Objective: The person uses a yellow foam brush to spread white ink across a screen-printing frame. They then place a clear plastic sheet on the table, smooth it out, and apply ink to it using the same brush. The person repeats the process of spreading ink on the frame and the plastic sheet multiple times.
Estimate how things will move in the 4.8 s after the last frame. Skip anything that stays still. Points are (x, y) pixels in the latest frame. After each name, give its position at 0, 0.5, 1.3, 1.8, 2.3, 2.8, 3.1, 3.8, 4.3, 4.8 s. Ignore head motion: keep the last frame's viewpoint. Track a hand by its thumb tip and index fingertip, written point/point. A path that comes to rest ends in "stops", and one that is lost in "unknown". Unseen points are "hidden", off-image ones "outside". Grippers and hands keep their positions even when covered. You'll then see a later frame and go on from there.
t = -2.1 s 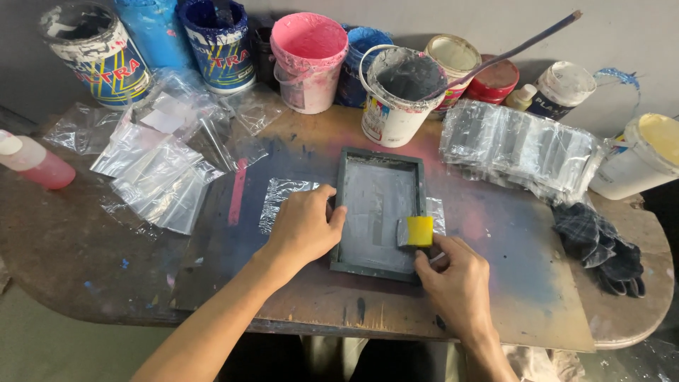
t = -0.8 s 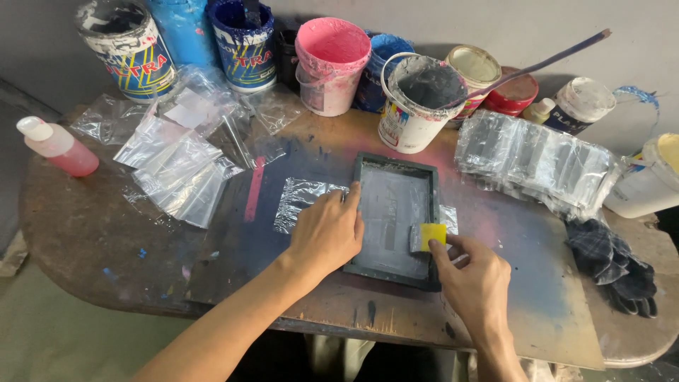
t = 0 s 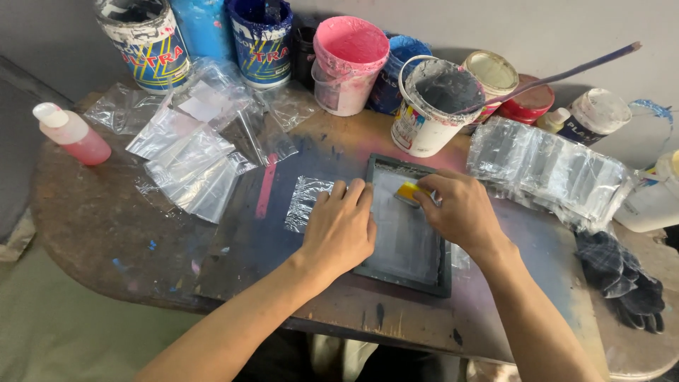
yellow squeegee brush: (410, 193) (402, 214) (406, 182) (403, 252) (415, 184) (394, 236) (403, 253) (413, 217) (416, 202) (400, 228)
right hand: (418, 193)/(417, 185) (413, 216)/(406, 214) (413, 184)/(411, 179) (417, 253)/(406, 255) (422, 185)/(420, 182) (403, 231)/(398, 239) (425, 251)/(411, 250) (424, 214)/(417, 217) (421, 203)/(421, 202) (409, 227)/(408, 230)

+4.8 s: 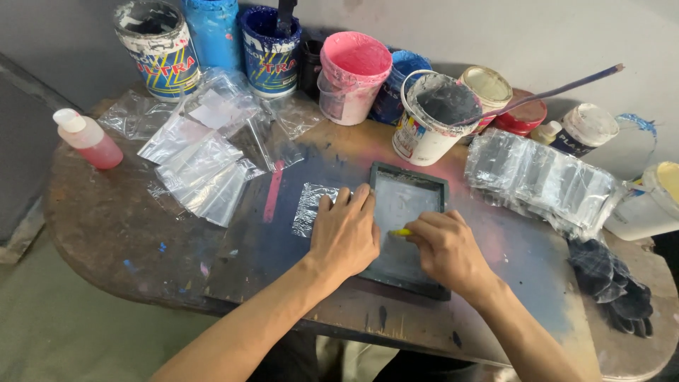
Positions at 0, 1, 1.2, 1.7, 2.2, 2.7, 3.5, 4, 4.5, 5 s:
yellow squeegee brush: (401, 232) (402, 203) (400, 239) (412, 209) (391, 222) (422, 214) (420, 268) (418, 186) (409, 221) (404, 261)
right hand: (409, 232)/(408, 235) (406, 204)/(407, 203) (408, 239)/(407, 245) (417, 212)/(417, 209) (399, 222)/(396, 226) (425, 217)/(426, 217) (438, 272)/(425, 267) (425, 188)/(421, 185) (417, 226)/(413, 227) (416, 265)/(408, 267)

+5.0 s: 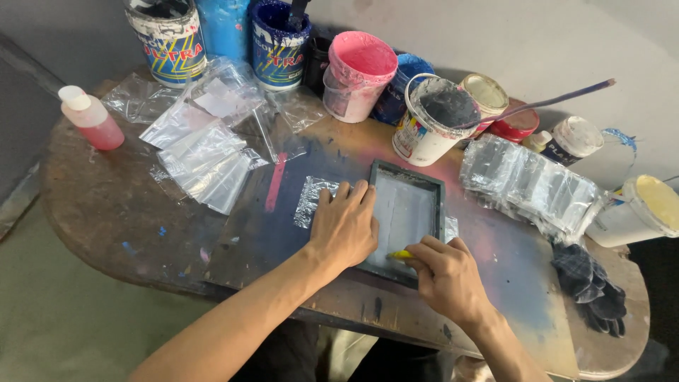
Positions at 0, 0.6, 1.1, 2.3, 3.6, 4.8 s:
yellow squeegee brush: (401, 255) (437, 253) (392, 242) stops
dark screen-printing frame: (402, 225) (402, 225) (402, 225) (402, 226) (407, 223) (363, 210)
left hand: (371, 217)/(369, 194) (370, 217)/(368, 191) (371, 216)/(370, 189) (378, 216)/(359, 207) (371, 218)/(363, 210) (329, 200)/(320, 189)
right hand: (414, 257)/(405, 259) (447, 255)/(448, 239) (468, 257)/(462, 242) (460, 250)/(472, 208) stops

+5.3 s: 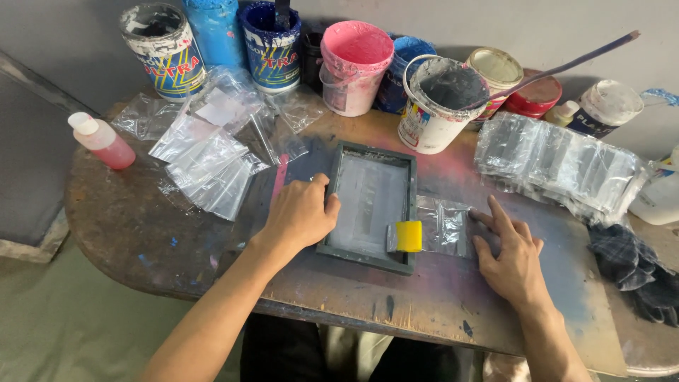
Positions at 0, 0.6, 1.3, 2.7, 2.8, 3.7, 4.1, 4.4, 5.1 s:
yellow squeegee brush: (404, 236) (404, 236) (404, 236) (402, 222) (397, 198) (369, 182) (363, 231) (375, 197) (358, 225)
left hand: (333, 197)/(324, 187) (330, 199)/(323, 188) (331, 202)/(322, 190) (325, 205)/(329, 177) (327, 203)/(328, 176) (323, 199)/(327, 174) stops
right hand: (476, 242)/(490, 197) (477, 243)/(490, 197) (476, 242)/(491, 198) (398, 221)/(410, 231) (399, 196)/(406, 197) (374, 185)/(370, 184) (369, 226)/(359, 236) (374, 197)/(369, 193) (363, 222)/(354, 232)

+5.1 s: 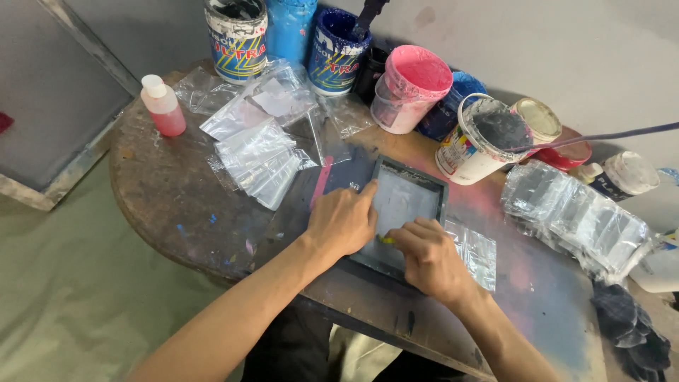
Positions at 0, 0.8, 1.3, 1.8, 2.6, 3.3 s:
yellow squeegee brush: (388, 240) (407, 201) (395, 259) (397, 186) (411, 205) (390, 255)
right hand: (400, 238)/(390, 246) (416, 202)/(409, 200) (407, 261)/(394, 259) (401, 186)/(398, 186) (423, 207)/(407, 204) (412, 257)/(395, 258)

